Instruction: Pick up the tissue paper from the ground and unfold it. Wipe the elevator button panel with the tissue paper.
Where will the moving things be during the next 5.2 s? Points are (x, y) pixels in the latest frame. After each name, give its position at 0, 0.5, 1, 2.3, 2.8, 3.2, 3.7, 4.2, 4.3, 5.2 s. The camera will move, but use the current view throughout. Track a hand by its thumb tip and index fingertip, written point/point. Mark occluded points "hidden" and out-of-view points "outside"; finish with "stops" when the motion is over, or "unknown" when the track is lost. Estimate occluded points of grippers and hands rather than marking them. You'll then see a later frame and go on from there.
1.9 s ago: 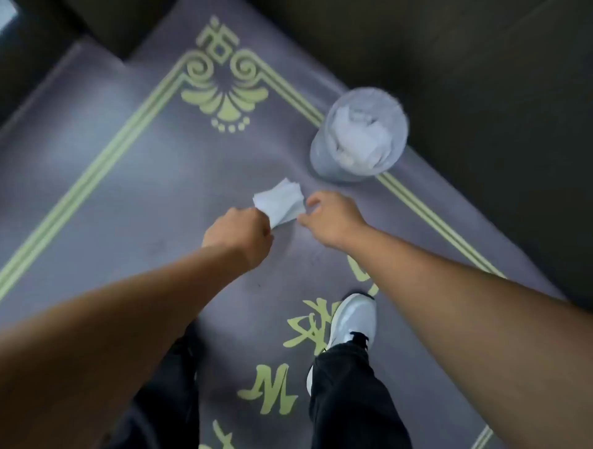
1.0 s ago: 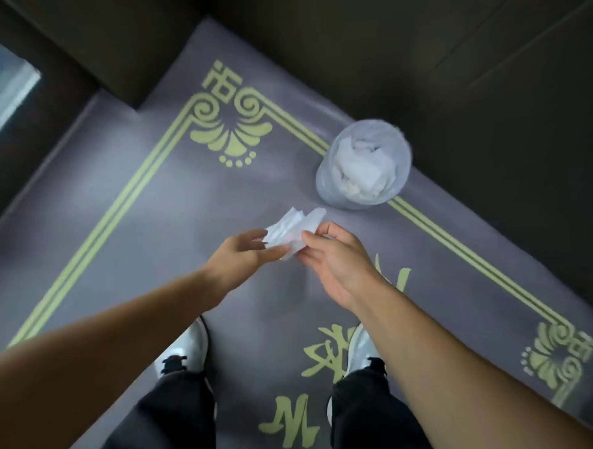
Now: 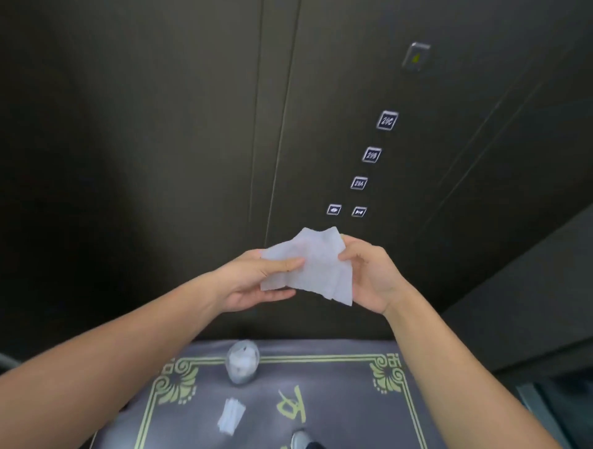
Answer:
white tissue paper: (311, 265) (383, 175) (434, 143) (387, 79) (384, 74) (397, 82) (401, 75) (395, 86) (395, 80) (375, 145)
left hand: (305, 267)/(306, 259) (377, 150)/(381, 158) (443, 149)/(437, 111) (403, 32)/(405, 32) (383, 29)/outside (407, 54)/outside (403, 43)/outside (372, 45)/outside (371, 46)/outside (366, 54)/(391, 6)
right hand: (334, 257)/(306, 248) (416, 152)/(404, 151) (439, 120)/(439, 117) (374, 106)/(397, 55) (379, 107)/(406, 55) (387, 115)/(415, 67) (381, 115)/(400, 61) (382, 118)/(399, 70) (382, 114)/(396, 64) (375, 173)/(373, 134)

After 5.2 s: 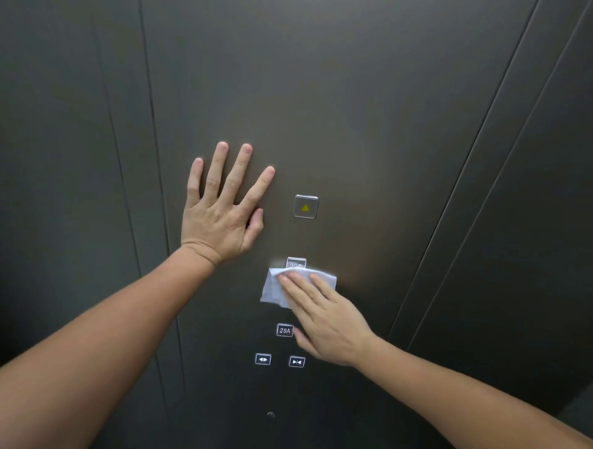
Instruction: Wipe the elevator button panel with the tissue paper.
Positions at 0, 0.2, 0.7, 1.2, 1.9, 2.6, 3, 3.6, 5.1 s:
white tissue paper: (296, 286) (304, 265) (305, 262) (290, 319) (275, 323) (294, 307) (280, 315) (310, 338) (272, 366)
left hand: (256, 201)/(267, 160) (254, 204)/(261, 163) (251, 218)/(253, 180) (239, 304)/(236, 270) (235, 317)/(232, 282) (238, 315)/(228, 284) (236, 317)/(226, 286) (239, 327)/(226, 297) (226, 350)/(224, 324)
right hand: (296, 322)/(287, 277) (298, 298)/(297, 254) (288, 294)/(301, 254) (274, 344)/(283, 314) (256, 341)/(268, 310) (275, 317)/(288, 298) (267, 331)/(274, 306) (280, 348)/(305, 322) (249, 386)/(264, 364)

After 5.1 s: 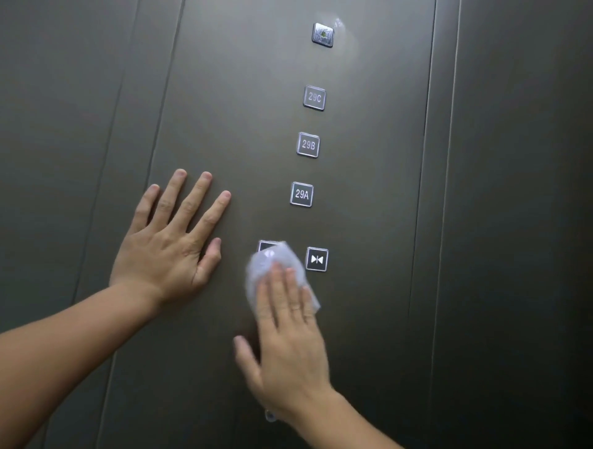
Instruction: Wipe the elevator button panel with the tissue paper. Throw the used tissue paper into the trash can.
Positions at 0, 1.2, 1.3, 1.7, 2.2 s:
white tissue paper: (279, 280) (242, 310) (260, 313) (199, 399) outside
left hand: (213, 239)/(218, 190) (217, 248)/(219, 199) (223, 246)/(220, 198) (208, 364)/(210, 410) outside
right hand: (240, 333)/(268, 276) (271, 305)/(251, 300) (260, 316)/(254, 302) (213, 386)/(182, 390) outside

